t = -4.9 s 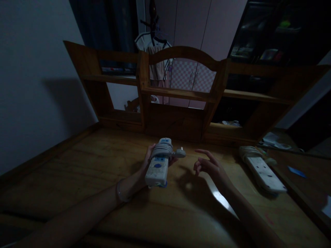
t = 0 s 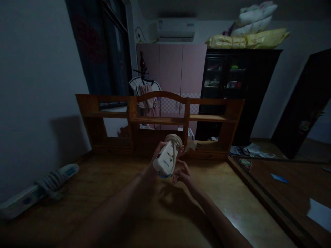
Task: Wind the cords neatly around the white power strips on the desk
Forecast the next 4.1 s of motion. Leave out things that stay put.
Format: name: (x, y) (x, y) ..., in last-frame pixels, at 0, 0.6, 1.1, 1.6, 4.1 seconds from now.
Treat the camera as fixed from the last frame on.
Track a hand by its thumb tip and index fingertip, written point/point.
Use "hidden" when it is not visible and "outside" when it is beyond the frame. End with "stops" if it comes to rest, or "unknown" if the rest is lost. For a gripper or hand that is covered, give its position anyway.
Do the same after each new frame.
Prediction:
white Philips power strip with white cord: (168, 156) (155, 170) (144, 181) (149, 183) (149, 177)
right hand: (176, 170)/(175, 163) (158, 181)/(157, 183) (157, 186)/(155, 188) (167, 175)/(167, 180) (192, 167)/(193, 164)

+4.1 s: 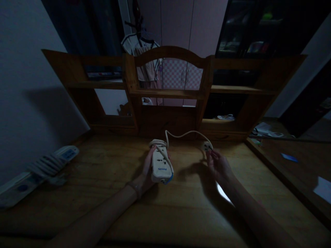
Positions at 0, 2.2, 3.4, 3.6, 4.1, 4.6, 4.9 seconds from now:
white Philips power strip with white cord: (161, 161) (170, 198) (158, 157) (157, 158) (164, 178) (169, 195) (169, 193)
left hand: (156, 150)/(165, 152) (177, 183)/(187, 190) (159, 147)/(165, 150) (159, 146)/(169, 145) (168, 164)/(185, 174) (174, 188)/(190, 195) (175, 186)/(191, 191)
right hand: (210, 150)/(212, 148) (199, 151)/(185, 158) (229, 141)/(225, 133) (222, 142)/(217, 134) (209, 146)/(197, 147) (197, 156)/(189, 158) (192, 162)/(193, 166)

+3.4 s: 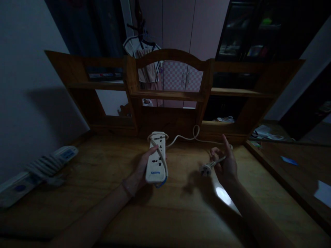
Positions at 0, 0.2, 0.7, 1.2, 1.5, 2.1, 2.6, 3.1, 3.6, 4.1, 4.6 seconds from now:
white Philips power strip with white cord: (157, 158) (157, 160) (163, 180) (168, 198) (167, 196) (169, 192) (165, 173) (167, 172) (166, 172) (166, 170) (165, 169)
left hand: (158, 148)/(165, 151) (159, 148)/(169, 146) (167, 165)/(184, 176) (173, 190)/(189, 198) (174, 188)/(190, 193) (174, 185)/(187, 189) (168, 158)/(180, 167) (170, 160)/(177, 170) (171, 160)/(176, 170) (169, 157)/(178, 162) (166, 156)/(175, 161)
right hand: (229, 144)/(225, 136) (221, 145)/(217, 136) (208, 149)/(197, 149) (196, 158)/(188, 160) (192, 164)/(192, 168) (204, 150)/(201, 155) (200, 152)/(199, 155) (202, 150)/(199, 148) (203, 149)/(199, 149) (204, 151)/(203, 153) (202, 153)/(201, 154)

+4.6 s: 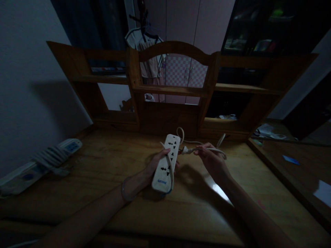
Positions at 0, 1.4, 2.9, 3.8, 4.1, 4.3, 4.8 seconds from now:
left hand: (168, 151)/(177, 156) (168, 152)/(177, 159) (172, 155)/(178, 164) stops
right hand: (204, 148)/(203, 149) (191, 157)/(189, 150) (191, 155)/(188, 159) (193, 153)/(191, 156) (195, 152)/(189, 154) (196, 152)/(190, 153) (196, 151)/(193, 156)

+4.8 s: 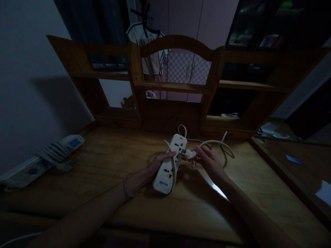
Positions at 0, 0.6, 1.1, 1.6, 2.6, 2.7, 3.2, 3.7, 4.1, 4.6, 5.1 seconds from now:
right hand: (198, 148)/(195, 153) (196, 150)/(192, 153) (194, 151)/(190, 153) (192, 156)/(189, 155) (193, 155)/(190, 158) (193, 154)/(191, 159) (195, 154)/(192, 159) (195, 162)/(191, 156) (192, 162)/(190, 157) (191, 161)/(190, 156) (191, 159)/(191, 155)

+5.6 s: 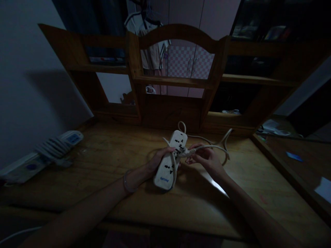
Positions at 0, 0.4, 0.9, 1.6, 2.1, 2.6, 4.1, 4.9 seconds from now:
white Philips power strip with white cord: (171, 160) (171, 160) (171, 160) (168, 157) (166, 150) (154, 154) (88, 152) (100, 136)
left hand: (173, 149)/(180, 156) (173, 149)/(180, 157) (174, 149)/(181, 157) (168, 143)/(180, 147) (165, 139)/(174, 146) (148, 140)/(171, 143) (77, 136)/(87, 140) (104, 128)/(100, 127)
right hand: (192, 155)/(192, 150) (192, 156)/(193, 151) (191, 156)/(192, 151) (206, 142)/(208, 139) (211, 141)/(208, 139) (209, 145)/(204, 147) (101, 121)/(105, 118) (135, 169)/(132, 170)

